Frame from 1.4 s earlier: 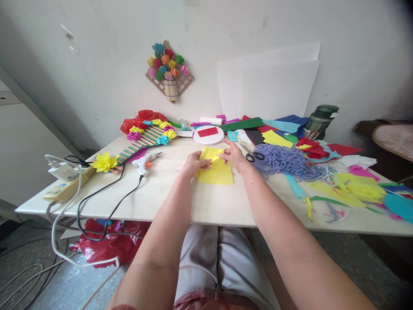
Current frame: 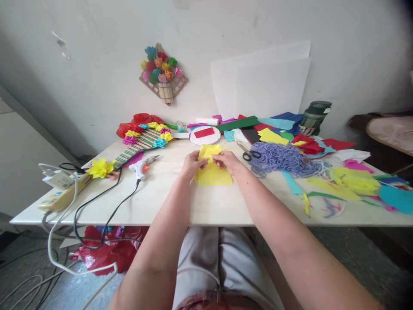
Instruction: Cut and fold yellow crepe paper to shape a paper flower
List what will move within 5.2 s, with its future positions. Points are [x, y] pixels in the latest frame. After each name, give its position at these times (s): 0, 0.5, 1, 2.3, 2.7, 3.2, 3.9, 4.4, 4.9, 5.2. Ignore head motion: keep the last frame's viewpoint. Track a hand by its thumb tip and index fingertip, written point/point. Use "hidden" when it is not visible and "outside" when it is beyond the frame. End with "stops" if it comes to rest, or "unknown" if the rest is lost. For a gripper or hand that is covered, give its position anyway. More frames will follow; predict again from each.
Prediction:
left hand: [210, 159]/[208, 156] [207, 156]/[205, 162] [208, 157]/[204, 163] [207, 159]/[205, 158] [207, 160]/[206, 158] [207, 160]/[205, 157] [201, 159]/[204, 155] [208, 158]/[205, 162] [209, 157]/[205, 161] [206, 154]/[207, 158]

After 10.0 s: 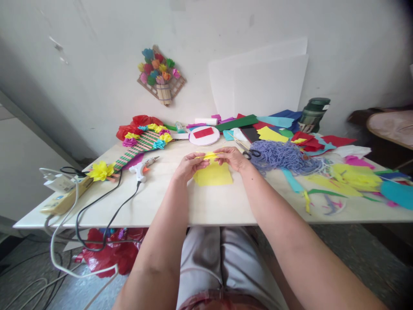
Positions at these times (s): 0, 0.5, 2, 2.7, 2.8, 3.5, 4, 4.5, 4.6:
left hand: [203, 159]/[204, 155] [203, 159]/[204, 156] [208, 161]/[204, 169] [209, 160]/[206, 166] stops
right hand: [217, 156]/[214, 152] [219, 156]/[216, 154] [211, 162]/[208, 158] [210, 157]/[213, 161] [210, 158]/[213, 162] [210, 158]/[213, 161] [210, 157]/[213, 160] stops

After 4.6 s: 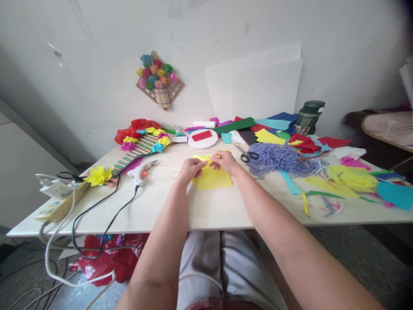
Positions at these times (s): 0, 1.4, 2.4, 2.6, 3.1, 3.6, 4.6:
right hand: [209, 158]/[212, 161] [213, 155]/[217, 161] [209, 160]/[213, 165] [209, 159]/[210, 165] [216, 151]/[214, 155] [214, 153]/[215, 159] [214, 157]/[211, 154]

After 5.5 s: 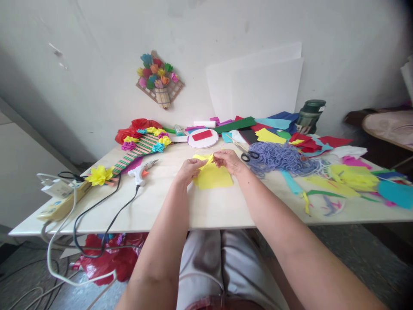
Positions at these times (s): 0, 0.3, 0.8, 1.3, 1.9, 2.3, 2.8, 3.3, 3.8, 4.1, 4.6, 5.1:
left hand: [207, 161]/[199, 167] [208, 162]/[199, 167] [209, 162]/[202, 167] [210, 162]/[204, 166] [210, 162]/[207, 165] [208, 161]/[203, 165] [204, 161]/[199, 164] [202, 154]/[201, 158] [208, 161]/[204, 165] [208, 160]/[202, 165] [197, 152]/[195, 160] [202, 155]/[199, 158]
right hand: [215, 155]/[213, 156] [214, 153]/[213, 158] [214, 155]/[215, 159] [210, 157]/[214, 161] [210, 157]/[213, 161] [212, 153]/[214, 158] [215, 153]/[216, 154] [213, 153]/[214, 153] [208, 163]/[210, 167] [208, 162]/[212, 167] [208, 161]/[211, 166] [208, 160]/[209, 165]

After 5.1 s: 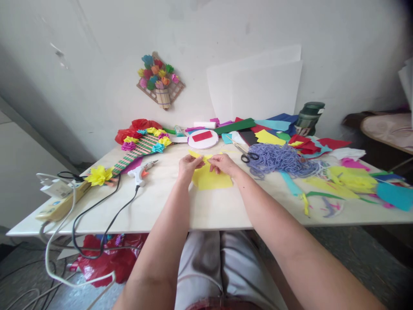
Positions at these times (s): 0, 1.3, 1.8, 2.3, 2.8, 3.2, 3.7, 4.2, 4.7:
pleated yellow crepe paper: [204, 159] hidden [223, 158] [222, 152] stops
square yellow crepe paper sheet: [211, 176] [211, 176] [211, 176] [211, 176] [206, 174] [203, 169] [203, 169] [203, 173] [205, 172]
left hand: [202, 156]/[199, 159] [177, 156]/[178, 156] [180, 155]/[185, 156] [184, 154]/[190, 159] [193, 152]/[196, 157] [200, 158]/[198, 162] [192, 152]/[200, 161] [204, 163]/[203, 166] [205, 165]/[203, 165]

